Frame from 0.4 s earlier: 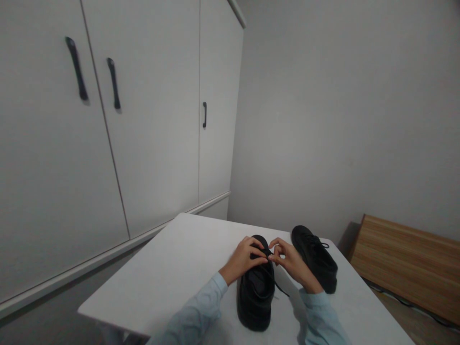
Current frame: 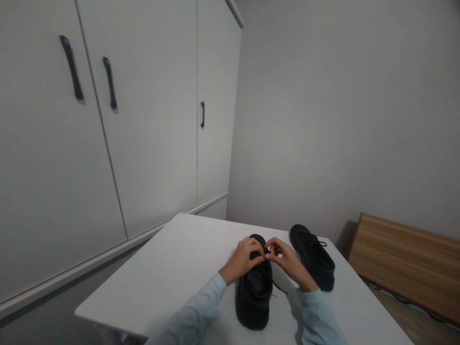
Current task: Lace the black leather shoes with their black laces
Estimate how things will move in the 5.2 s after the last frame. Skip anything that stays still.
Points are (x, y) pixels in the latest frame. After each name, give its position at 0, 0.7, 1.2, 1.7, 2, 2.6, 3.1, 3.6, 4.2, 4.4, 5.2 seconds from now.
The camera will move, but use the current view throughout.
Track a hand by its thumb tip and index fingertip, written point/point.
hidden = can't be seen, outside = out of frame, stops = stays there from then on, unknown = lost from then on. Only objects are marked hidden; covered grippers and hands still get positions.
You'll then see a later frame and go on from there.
left hand: (267, 259)/(265, 258) (246, 233)/(244, 237) (251, 239)/(248, 245) (258, 246)/(253, 247) (253, 243)/(251, 246) (254, 243)/(253, 242) (259, 247)/(258, 250) (249, 244)/(247, 248) (261, 254)/(259, 253) (260, 251)/(259, 253) (252, 251)/(244, 254)
right hand: (265, 255)/(267, 249) (264, 265)/(260, 243) (267, 247)/(264, 247) (260, 244)/(261, 248) (263, 243)/(266, 247) (267, 244)/(269, 249) (263, 245)/(267, 251) (270, 252)/(273, 257) (262, 249)/(267, 254) (261, 249)/(268, 256) (270, 259)/(276, 263)

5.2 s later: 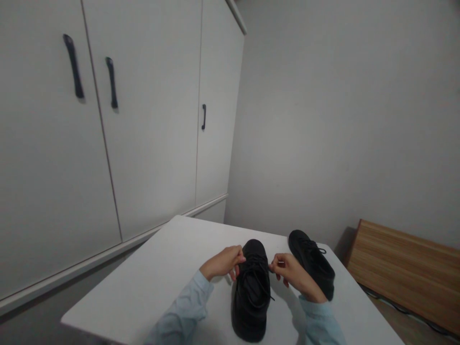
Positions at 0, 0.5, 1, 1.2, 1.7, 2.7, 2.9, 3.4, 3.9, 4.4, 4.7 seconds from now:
black shoelace: (255, 265) (255, 267) (257, 261) (258, 262) (252, 266) (263, 257) (262, 256) (258, 255) (258, 253) (255, 258) (253, 263)
left hand: (250, 257)/(242, 261) (248, 264)/(238, 267) (248, 258)/(245, 258) (253, 264)/(248, 258) (251, 269)/(249, 268) (258, 261)/(259, 258) (258, 258)/(259, 258) (253, 249)/(253, 252) (246, 237)/(245, 244) (239, 231)/(238, 239) (239, 231)/(237, 239)
right hand: (269, 266)/(275, 271) (272, 271)/(276, 275) (270, 252)/(272, 256) (264, 264)/(263, 261) (252, 272)/(252, 269) (263, 254)/(264, 256) (264, 255)/(265, 256) (274, 250)/(273, 254) (278, 249)/(277, 254) stops

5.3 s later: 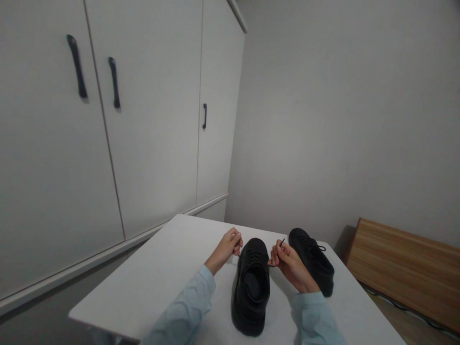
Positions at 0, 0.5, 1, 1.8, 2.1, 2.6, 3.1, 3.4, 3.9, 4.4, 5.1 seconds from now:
left hand: (243, 233)/(240, 239) (255, 262)/(251, 256) (251, 261)/(249, 260) (243, 264)/(249, 260) (244, 263)/(250, 258) (247, 258)/(251, 261) (252, 254)/(255, 251) (257, 252)/(257, 253) (258, 256)/(259, 256) (257, 260)/(257, 260) (250, 258)/(252, 258)
right hand: (278, 246)/(278, 253) (273, 243)/(276, 240) (264, 275)/(269, 271) (263, 259)/(255, 258) (262, 253)/(256, 251) (263, 254)/(257, 253) (262, 255)/(257, 254) (261, 255)/(256, 253) (260, 257)/(255, 255) (260, 257)/(259, 261) (263, 256)/(266, 262)

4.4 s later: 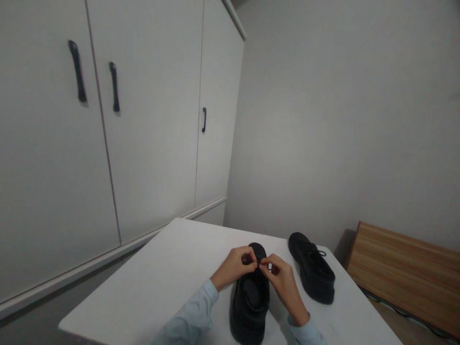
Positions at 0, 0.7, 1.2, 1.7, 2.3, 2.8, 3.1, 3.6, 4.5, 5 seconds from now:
black leather shoe: (249, 293) (250, 292) (250, 293) (250, 293) (251, 294) (250, 294) (250, 292) (260, 290) (284, 258) (281, 258)
black shoelace: (258, 264) (258, 262) (257, 266) (257, 266) (257, 269) (257, 268) (257, 268) (265, 264) (287, 244) (285, 244)
left hand: (257, 266)/(256, 266) (249, 264)/(252, 264) (245, 265)/(247, 266) (253, 264)/(248, 268) (252, 271)/(246, 272) (241, 250)/(238, 254) (235, 258)/(235, 262) stops
right hand: (259, 263)/(259, 267) (262, 262)/(266, 269) (267, 267)/(270, 272) (264, 263)/(271, 273) (266, 270)/(276, 280) (249, 304)/(255, 284) (243, 319)/(245, 303) (264, 309)/(258, 299) (286, 269)/(287, 261) (281, 263)/(278, 254)

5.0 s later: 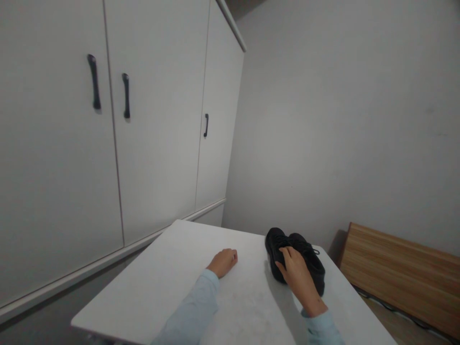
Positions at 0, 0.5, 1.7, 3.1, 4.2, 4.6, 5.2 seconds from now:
black leather shoe: (280, 255) (281, 256) (280, 255) (248, 275) (246, 283) stops
black shoelace: (284, 242) (284, 242) (284, 242) (254, 254) (251, 259) (254, 260) (255, 259)
left hand: (235, 258)/(236, 262) (239, 264)/(240, 264) (238, 263)/(239, 265) (241, 243)/(245, 239) (248, 248)/(255, 253) (253, 269)/(256, 258) (252, 270)/(256, 258)
right hand: (280, 259)/(277, 251) (239, 280)/(235, 281) (279, 259)/(280, 252) (245, 278)/(244, 281) (256, 263)/(254, 263) (257, 261)/(255, 266) (257, 258)/(257, 263)

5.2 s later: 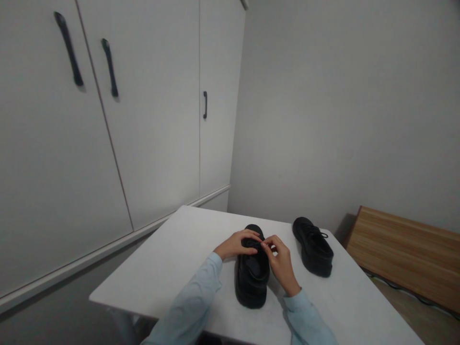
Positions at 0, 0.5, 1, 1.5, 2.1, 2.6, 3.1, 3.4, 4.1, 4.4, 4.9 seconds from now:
left hand: (257, 253)/(262, 241) (258, 254)/(262, 242) (257, 253)/(261, 242) (256, 245)/(254, 241) (245, 224)/(242, 226) (259, 249)/(253, 244) (255, 247)/(256, 245) stops
right hand: (263, 242)/(263, 247) (270, 239)/(269, 243) (284, 234)/(284, 239) (284, 235)/(286, 239) (265, 243)/(261, 243) (263, 243)/(261, 247) (263, 242)/(262, 248) (263, 242)/(259, 241) (259, 247)/(258, 246) (260, 245)/(260, 244) (261, 244)/(261, 242)

